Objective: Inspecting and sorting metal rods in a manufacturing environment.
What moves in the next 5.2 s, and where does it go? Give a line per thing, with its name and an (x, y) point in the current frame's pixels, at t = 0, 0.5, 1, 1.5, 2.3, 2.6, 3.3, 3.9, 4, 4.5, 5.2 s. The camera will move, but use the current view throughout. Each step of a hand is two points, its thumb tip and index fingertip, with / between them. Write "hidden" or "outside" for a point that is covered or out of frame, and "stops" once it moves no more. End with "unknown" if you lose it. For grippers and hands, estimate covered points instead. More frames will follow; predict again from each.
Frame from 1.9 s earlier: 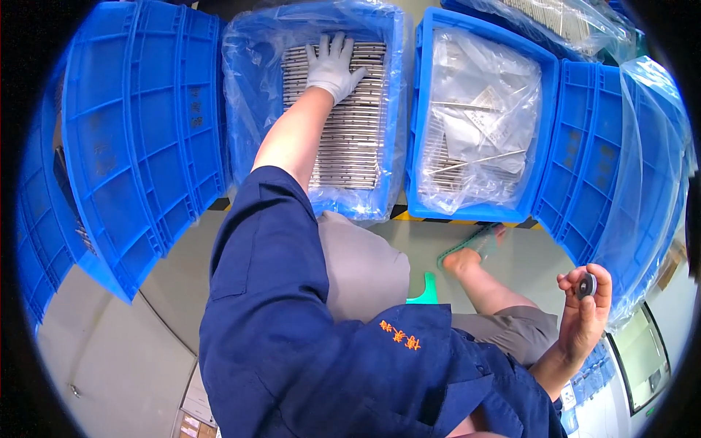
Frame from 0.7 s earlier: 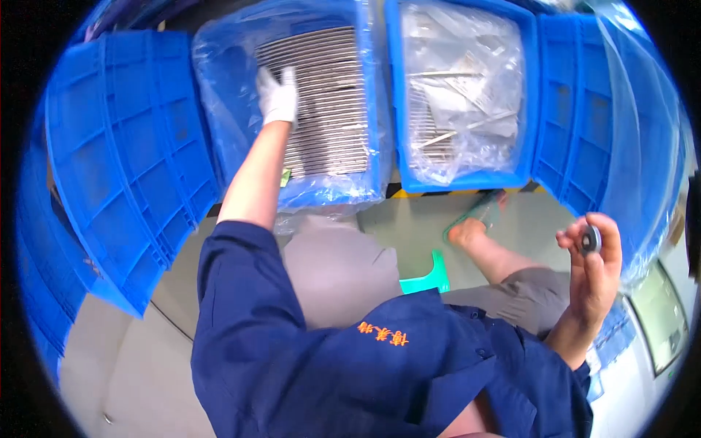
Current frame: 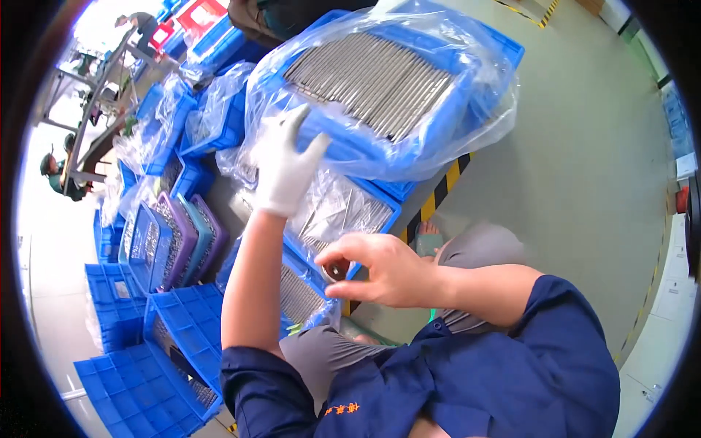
small metal ring gauge: (335, 269) (404, 191) (407, 179) (409, 179) (404, 174) (400, 176) (368, 241) (344, 287) (347, 303) hidden hidden
bundle of metal rods: hidden hidden hidden (367, 90) (361, 84) (364, 93) (330, 60) (369, 368) (369, 372) (297, 341) (288, 325)
left hand: (321, 141)/(303, 113) (399, 77)/(375, 52) (400, 81)/(373, 57) (398, 87)/(373, 58) (381, 99)/(358, 71) (377, 103)/(363, 79) (350, 67)/(341, 65) (397, 380)/(387, 348) (409, 394)/(401, 362) (324, 355)/(325, 349) (301, 330)/(311, 326)
right hand: (334, 291)/(325, 263) (403, 206)/(392, 182) (410, 188)/(396, 172) (411, 189)/(396, 173) (407, 184)/(393, 167) (399, 180)/(388, 169) (402, 160)/(394, 150) (325, 284)/(310, 287) (329, 302)/(314, 304) (282, 342)/(284, 330) (273, 296)/(272, 292)

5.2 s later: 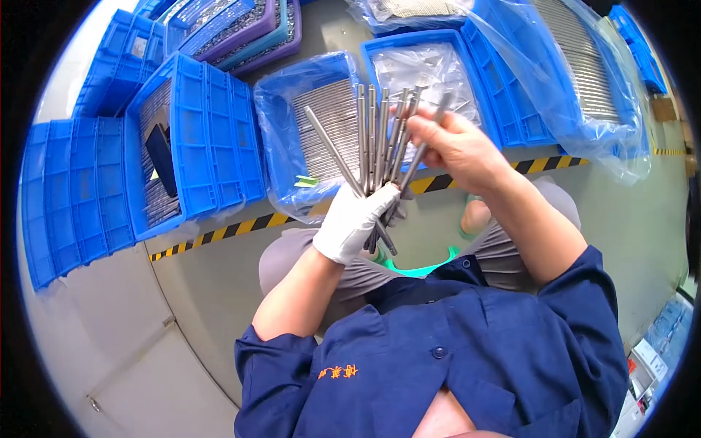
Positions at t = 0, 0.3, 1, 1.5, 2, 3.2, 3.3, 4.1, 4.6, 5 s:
bundle of metal rods: (376, 168) (383, 175) (409, 199) (413, 195) (409, 197) (325, 167) (351, 190) (427, 213) (360, 147) (361, 148)
left hand: (394, 183)/(402, 186) (400, 194)/(411, 203) (416, 225)/(429, 210) (418, 225)/(428, 202) (426, 233)/(440, 212) (346, 164)/(348, 154) (373, 188)/(381, 186) (435, 275)/(454, 247) (373, 179)/(376, 195) (381, 183)/(385, 174)
right hand: (410, 120)/(393, 117) (488, 63)/(466, 67) (424, 135)/(397, 132) (493, 62)/(470, 62) (400, 130)/(383, 140) (393, 245)/(384, 203) (393, 196)/(385, 165) (412, 176)/(404, 193) (434, 152)/(407, 138) (428, 156)/(406, 141)

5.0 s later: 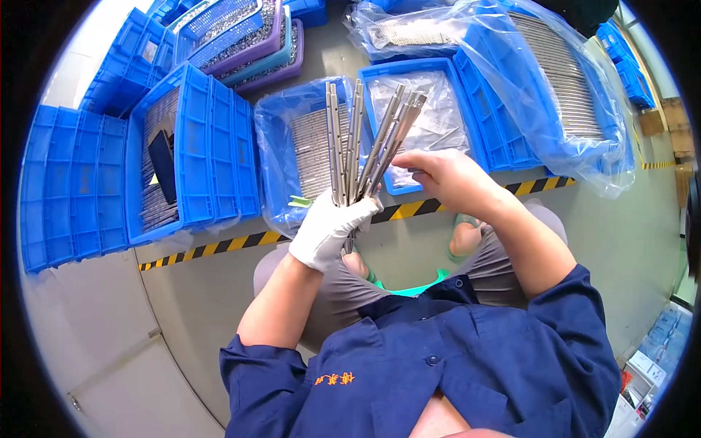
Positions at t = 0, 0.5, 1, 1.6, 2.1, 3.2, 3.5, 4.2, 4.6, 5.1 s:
small metal ring gauge: hidden (417, 154) (441, 113) (431, 139) (448, 129) (437, 141) (433, 138) (437, 136) (427, 123) (441, 105)
bundle of metal rods: (357, 166) (353, 174) (358, 172) (354, 173) (363, 173) (371, 188) (370, 179) (377, 179) (363, 172) (374, 188)
left hand: (374, 199)/(378, 192) (367, 198)/(374, 195) (372, 203)/(376, 201) (371, 206)/(371, 205) (372, 207)/(373, 208) (375, 222)/(371, 217) (375, 215)/(373, 208) (381, 211)/(380, 193) (364, 198)/(366, 177) (374, 220)/(379, 203)
right hand: (418, 176)/(398, 161) (416, 159)/(401, 150) (438, 119)/(425, 99) (445, 149)/(428, 123) (454, 146)/(437, 121) (441, 152)/(431, 133) (430, 146)/(423, 131) (434, 143)/(430, 134) (429, 129)/(423, 124) (448, 107)/(436, 102)

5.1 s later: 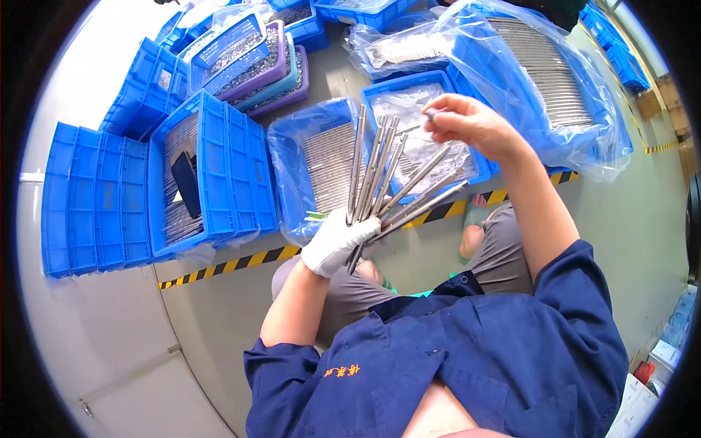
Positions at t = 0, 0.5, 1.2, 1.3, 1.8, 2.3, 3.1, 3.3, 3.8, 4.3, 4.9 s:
small metal ring gauge: (430, 116) (423, 147) (421, 153) (418, 145) (423, 131) (428, 153) (421, 154) (412, 162) (412, 159) (412, 151) (408, 151)
bundle of metal rods: (379, 195) (390, 206) (393, 202) (390, 195) (394, 207) (396, 210) (392, 203) stops
left hand: (380, 223)/(385, 209) (391, 237)/(395, 221) (394, 233)/(397, 221) (389, 226)/(394, 220) (389, 231)/(386, 235) (398, 239)/(400, 226) (396, 230)/(395, 231) (396, 227)/(394, 228) (394, 225)/(394, 223) stops
right hand: (436, 117)/(427, 114) (429, 151)/(418, 143) (426, 165)/(420, 158) (420, 159)/(415, 153) (431, 138)/(413, 127) (436, 168)/(423, 148) (427, 167)/(411, 148) (421, 176)/(404, 158) (419, 172)/(403, 157) (419, 154)/(406, 144) (417, 156)/(405, 143)

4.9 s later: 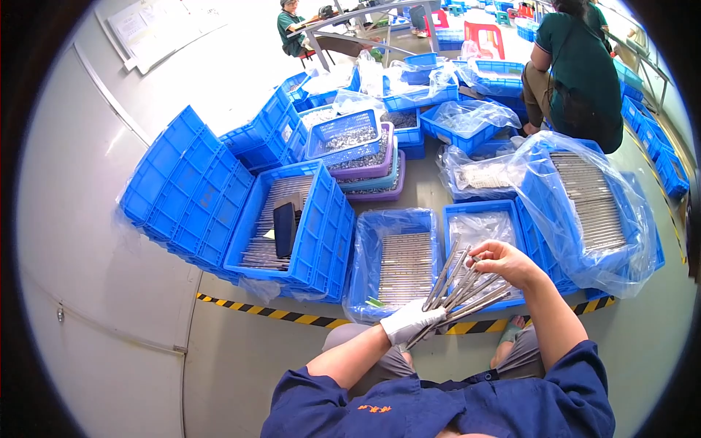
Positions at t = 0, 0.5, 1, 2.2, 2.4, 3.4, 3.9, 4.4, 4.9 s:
small metal ring gauge: (471, 262) (469, 269) (481, 244) (485, 254) (487, 253) hidden hidden hidden hidden
bundle of metal rods: (448, 296) (448, 301) (448, 296) (455, 310) (456, 310) (420, 285) (433, 274) (423, 275) (435, 290)
left hand: (445, 313)/(446, 315) (446, 318)/(446, 321) (440, 312)/(439, 312) (449, 327)/(448, 326) (450, 328)/(448, 328) (435, 294)/(438, 295) (435, 284)/(435, 285) (438, 282)/(439, 285) (445, 301)/(444, 307)
right hand: (477, 267)/(470, 255) (475, 276)/(468, 264) (485, 254)/(473, 240) (486, 256)/(478, 250) (489, 260)/(480, 250) (437, 152)/(431, 136) (351, 78)/(352, 54) (349, 87)/(356, 78) (451, 287)/(431, 275)

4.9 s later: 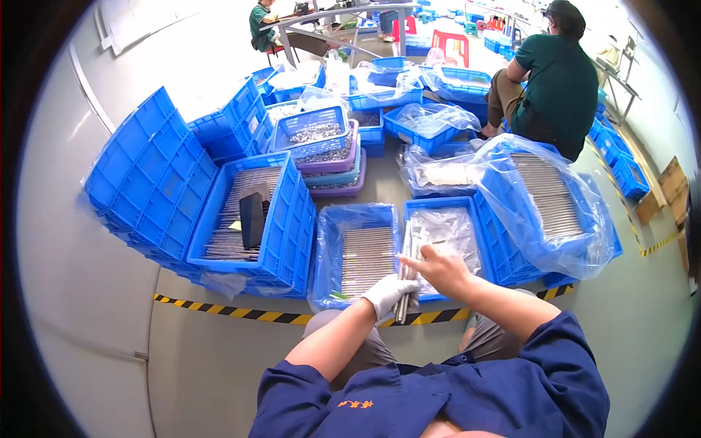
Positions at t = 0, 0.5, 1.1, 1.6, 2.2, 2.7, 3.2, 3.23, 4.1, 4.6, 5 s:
bundle of metal rods: (407, 274) (428, 259) (468, 242) (445, 254) (422, 250) (418, 236) (422, 246) (422, 246) (421, 249) stops
left hand: (419, 285)/(417, 290) (408, 249)/(426, 256) (439, 256)/(459, 268) (450, 286)/(456, 290) (426, 272)/(431, 274) (426, 261)/(430, 265) (427, 270)/(428, 274) (427, 270)/(429, 274) (428, 271)/(428, 279) stops
right hand: (424, 270)/(405, 259) (444, 260)/(448, 256) (452, 245)/(448, 246) (432, 267)/(424, 267) (444, 259)/(438, 244) (459, 263)/(438, 253) (479, 211)/(468, 204) (478, 211)/(467, 205) (469, 220)/(465, 209) (478, 227)/(466, 208) (477, 232)/(470, 224)

